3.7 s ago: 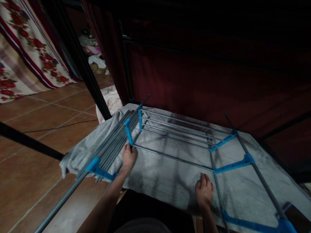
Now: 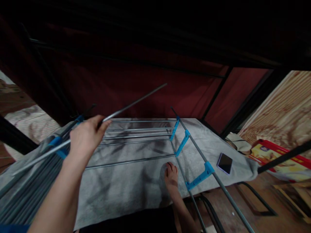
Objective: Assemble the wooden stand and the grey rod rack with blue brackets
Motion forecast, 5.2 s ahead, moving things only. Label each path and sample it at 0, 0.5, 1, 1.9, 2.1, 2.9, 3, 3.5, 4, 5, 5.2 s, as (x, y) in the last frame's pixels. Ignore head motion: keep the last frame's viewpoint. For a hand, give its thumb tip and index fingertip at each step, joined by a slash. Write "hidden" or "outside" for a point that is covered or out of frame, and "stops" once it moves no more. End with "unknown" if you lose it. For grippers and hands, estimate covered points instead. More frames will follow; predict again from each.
grey metal rod: (95, 125) (121, 163) (127, 177) (132, 172) (133, 172) (135, 171) (136, 171) (134, 171) (135, 175) (137, 169) (138, 169)
left hand: (109, 121)/(104, 121) (122, 165)/(123, 166) (122, 181)/(128, 177) (109, 182)/(114, 172) (104, 184)/(103, 179) (85, 180)/(86, 177) (87, 180)/(88, 178) (104, 179)/(104, 185) (115, 187)/(116, 181) (108, 186)/(113, 183) (112, 185)/(115, 181)
right hand: (168, 171)/(165, 164) (169, 171)/(166, 164) (173, 164)/(172, 162) (173, 166)/(173, 166) unknown

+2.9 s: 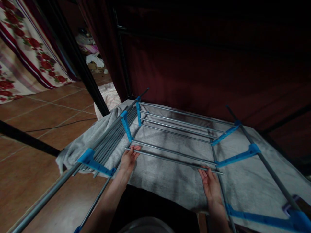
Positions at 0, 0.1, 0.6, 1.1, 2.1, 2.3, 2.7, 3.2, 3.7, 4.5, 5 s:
grey metal rod: (171, 160) (172, 161) (171, 160) (171, 163) (173, 159) (173, 159) (174, 159) (169, 156) (168, 150) (163, 147) (164, 149)
left hand: (133, 149)/(134, 147) (134, 149)/(135, 148) (147, 156)/(146, 159) (153, 165)/(153, 160) (148, 161)/(151, 160) (150, 162)/(152, 159) (146, 161)/(151, 160) (146, 154)/(145, 151) (150, 151)/(149, 146) (150, 147)/(152, 142) (149, 149)/(152, 144)
right hand: (209, 170)/(208, 169) (210, 170)/(208, 169) (212, 170)/(211, 169) (213, 170)/(213, 168) (211, 163)/(209, 161) (210, 163)/(208, 162) (210, 161)/(206, 161) (220, 169)/(221, 165) (218, 166)/(218, 163) stops

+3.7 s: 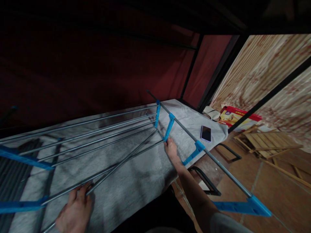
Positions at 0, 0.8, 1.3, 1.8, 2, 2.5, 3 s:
grey metal rod: (117, 167) (109, 169) (112, 171) (106, 172) (107, 173) (111, 172) (108, 176)
grey rod rack with blue brackets: (122, 149) (121, 148) (117, 152) stops
left hand: (88, 192)/(87, 185) (85, 189)/(89, 177) (86, 191)/(90, 179) (78, 196)/(85, 181) stops

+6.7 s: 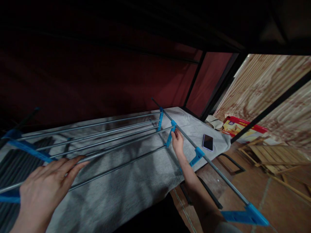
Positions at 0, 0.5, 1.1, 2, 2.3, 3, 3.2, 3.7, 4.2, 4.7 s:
grey metal rod: hidden hidden (111, 150) (116, 149) (119, 148) (122, 145) (121, 145) (117, 147) stops
grey rod rack with blue brackets: (125, 150) (125, 151) (127, 153) (115, 162) (112, 164) (118, 161) (117, 161) (115, 162) stops
right hand: (172, 132)/(171, 131) (173, 133)/(172, 129) (171, 135)/(174, 128) (143, 144)/(134, 140) (143, 144)/(134, 141) (145, 142)/(135, 139) (141, 143)/(133, 139) (82, 164)/(65, 162) (76, 164)/(52, 164) (77, 165)/(51, 166)

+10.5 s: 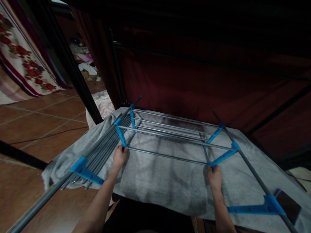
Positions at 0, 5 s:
grey rod rack with blue brackets: (169, 146) (184, 151)
left hand: (127, 148)/(126, 147) (171, 126)/(168, 119)

